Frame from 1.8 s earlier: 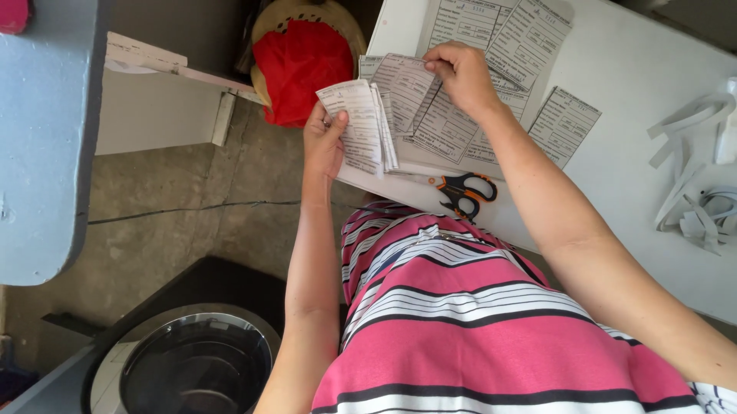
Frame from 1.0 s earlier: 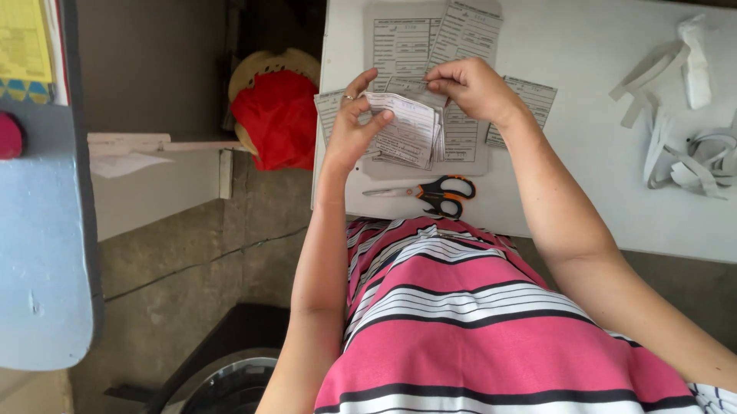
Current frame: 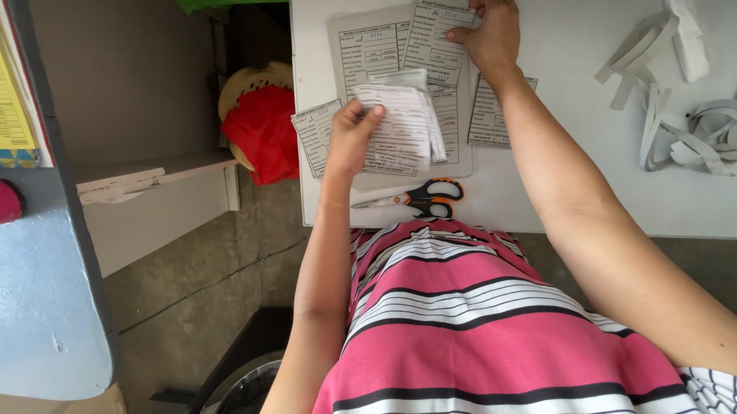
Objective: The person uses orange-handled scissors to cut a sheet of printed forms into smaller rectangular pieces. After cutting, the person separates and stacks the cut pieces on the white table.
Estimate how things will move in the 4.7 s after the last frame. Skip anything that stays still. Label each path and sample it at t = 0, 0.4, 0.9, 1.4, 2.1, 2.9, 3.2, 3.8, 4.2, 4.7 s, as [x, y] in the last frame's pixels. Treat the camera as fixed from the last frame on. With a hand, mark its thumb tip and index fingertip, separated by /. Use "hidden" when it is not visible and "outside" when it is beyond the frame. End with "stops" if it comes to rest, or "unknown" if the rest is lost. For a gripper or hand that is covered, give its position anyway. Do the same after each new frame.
stack of cut paper forms: [398, 123] [344, 121] [347, 130] [355, 131] [374, 146] [405, 122] [405, 121] [411, 129] [436, 118] [469, 110]
cut paper form slip: [389, 168] [389, 168] [389, 168] [394, 139] [411, 113] hidden hidden hidden hidden hidden
cut paper form slip: [438, 41] [438, 41] [438, 41] [438, 41] [438, 41] [438, 41] [442, 38] [450, 40] [454, 42] [510, 113]
left hand: [381, 111]/[383, 108] [323, 110]/[327, 104] [328, 118]/[331, 113] [332, 120]/[336, 112] [361, 133]/[343, 90] [392, 105]/[392, 104] [391, 108]/[392, 98] [399, 114]/[400, 104] [421, 100]/[430, 83] [457, 95]/[456, 88]
right hand: [450, 38]/[471, 11] [449, 36]/[469, 10] [414, 71]/[428, 42] [403, 123]/[414, 111] [430, 94]/[425, 91] [467, 36]/[471, 15] [452, 33]/[474, 10] [480, 10]/outside [485, 36]/[480, 22] [515, 82]/[510, 83]

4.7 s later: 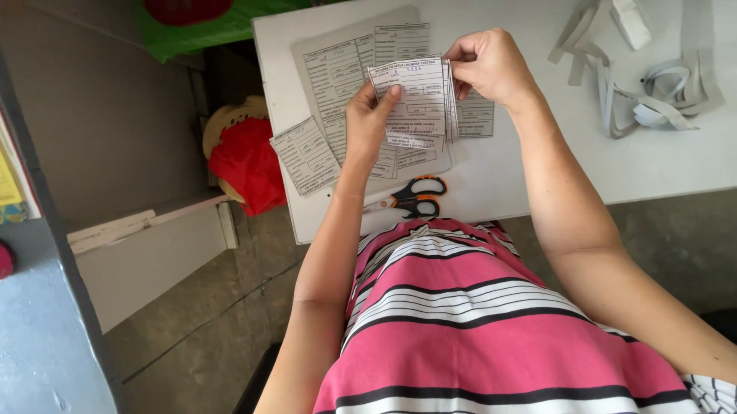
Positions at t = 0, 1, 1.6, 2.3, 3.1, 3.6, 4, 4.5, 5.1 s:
stack of cut paper forms: [413, 102] [409, 125] [410, 128] [413, 131] [423, 141] [421, 139] [413, 120] [403, 130] [356, 143]
cut paper form slip: [476, 113] [468, 100] [463, 97] [459, 96] [456, 94] [463, 84] [459, 93] [443, 123] [384, 134]
left hand: [399, 91]/[398, 86] [393, 111]/[394, 107] [395, 113]/[395, 112] [399, 117]/[399, 117] [411, 121]/[412, 118] [410, 120]/[410, 113] [401, 107]/[403, 95] [384, 117]/[388, 108] [339, 140]/[338, 129]
right hand: [447, 69]/[442, 70] [478, 95]/[483, 73] [473, 80]/[481, 71] [479, 71]/[477, 56] [467, 97]/[476, 80] [481, 72]/[484, 72] [477, 78]/[478, 76] [435, 95]/[436, 100] [366, 115]/[368, 120]

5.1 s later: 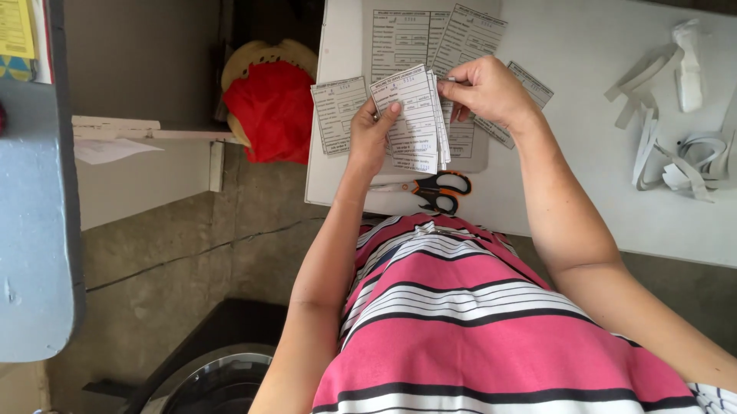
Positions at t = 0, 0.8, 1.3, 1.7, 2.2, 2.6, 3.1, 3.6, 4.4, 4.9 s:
stack of cut paper forms: [411, 117] [387, 132] [348, 146] [302, 145] [307, 146] [316, 145] [320, 145] [329, 139] [362, 132] [386, 135]
cut paper form slip: [443, 117] [419, 124] hidden hidden hidden hidden hidden hidden hidden hidden
cut paper form slip: [340, 115] [340, 115] [340, 115] [342, 115] [351, 110] [354, 103] [355, 101] [359, 86] [379, 93] [418, 118]
left hand: [396, 108]/[397, 98] [374, 117]/[380, 112] [331, 136]/[337, 126] [295, 143]/[302, 135] [300, 145]/[308, 137] [308, 142]/[316, 133] [312, 140]/[319, 130] [320, 133]/[327, 126] [342, 118]/[345, 108] [370, 114]/[372, 109]
right hand: [439, 90]/[437, 96] [417, 84]/[422, 106] [367, 87]/[364, 92] [356, 114]/[348, 76] [364, 84]/[363, 83] [370, 75]/[365, 73] [371, 67]/[366, 69] [376, 73]/[373, 57] [384, 78]/[387, 76] [415, 97]/[407, 99]

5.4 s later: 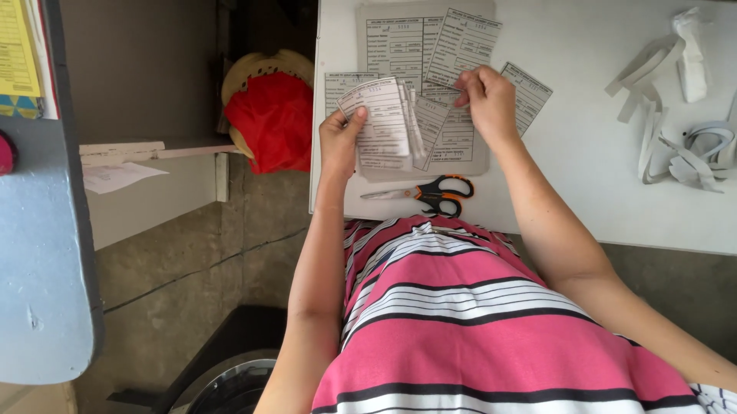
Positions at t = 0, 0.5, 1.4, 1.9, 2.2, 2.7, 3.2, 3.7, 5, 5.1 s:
stack of cut paper forms: [382, 120] [376, 127] [366, 130] [378, 135] [379, 135] [383, 141] [399, 150] stops
cut paper form slip: [426, 129] [426, 129] [418, 125] [436, 108] [430, 112] [431, 119] [434, 128] [437, 141] stops
left hand: [362, 112]/[365, 110] [358, 111]/[360, 108] [346, 118]/[349, 112] [367, 121]/[370, 112] [366, 120]/[369, 112] [367, 123]/[371, 116] [384, 127]/[387, 119] [387, 129]/[389, 122] stops
right hand: [471, 78]/[460, 85] [433, 125]/[451, 104] [448, 101]/[443, 99] [451, 95]/[450, 88] [453, 105]/[453, 96] [463, 96]/[449, 93] [446, 111]/[439, 101] [434, 116]/[426, 110] stops

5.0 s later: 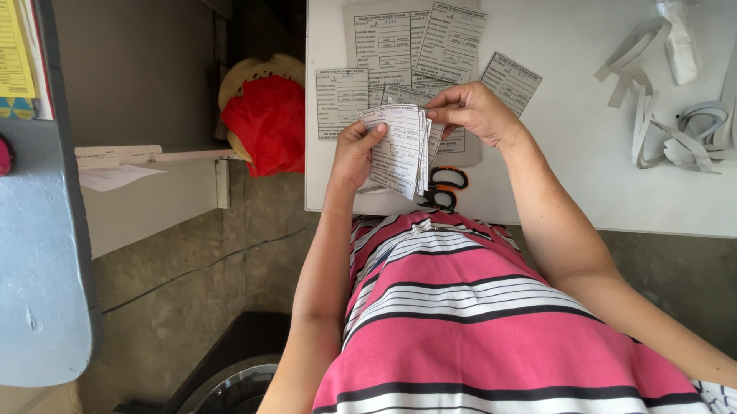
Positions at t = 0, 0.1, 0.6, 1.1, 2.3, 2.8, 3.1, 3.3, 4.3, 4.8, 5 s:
stack of cut paper forms: [396, 148] [396, 149] [368, 140] [369, 138] [383, 146] [383, 156] stops
cut paper form slip: [433, 138] [433, 138] hidden hidden [417, 134] [421, 144] stops
left hand: [383, 127]/[383, 123] [383, 127]/[383, 123] [347, 123]/[349, 119] [353, 123]/[356, 118] [371, 128]/[374, 126] [371, 138]/[375, 133] stops
right hand: [428, 117]/[426, 111] [427, 115]/[425, 110] [439, 93]/[433, 96] [434, 101]/[430, 95] [431, 118]/[434, 116] [436, 127]/[438, 125] stops

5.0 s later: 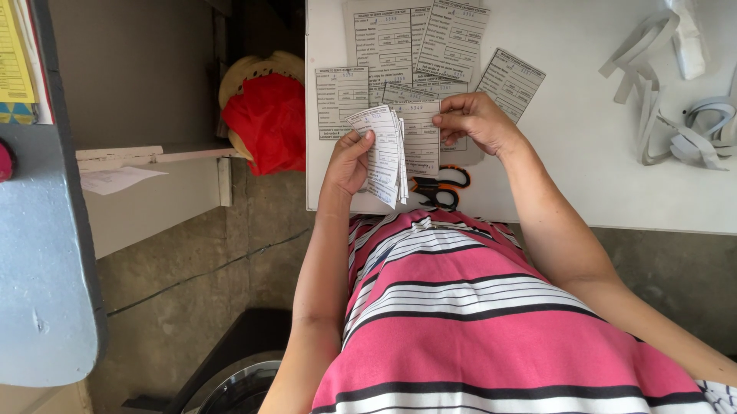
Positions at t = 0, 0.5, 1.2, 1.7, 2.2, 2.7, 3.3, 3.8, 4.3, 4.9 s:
stack of cut paper forms: [382, 153] [375, 150] [333, 161] [339, 160] [341, 160] [345, 160] [349, 160] [351, 161] [350, 161] [396, 148]
cut paper form slip: [419, 137] [408, 135] [448, 114] [468, 118] [465, 120] [456, 122] [445, 131] [438, 139] stops
left hand: [370, 135]/[375, 130] [361, 133]/[365, 131] [343, 132]/[354, 128] [337, 131]/[353, 128] [328, 135]/[349, 132] [327, 134]/[351, 132] [342, 133]/[352, 132] [348, 135]/[359, 133] [347, 132]/[360, 133] [380, 128]/[380, 130]
right hand: [435, 120]/[435, 117] [434, 118]/[434, 116] [468, 90]/[465, 85] [491, 92]/[487, 88] [487, 94]/[483, 91] [477, 97]/[475, 92] [458, 104]/[462, 104] [450, 113]/[452, 111] [451, 114]/[453, 111] [447, 115]/[447, 114]

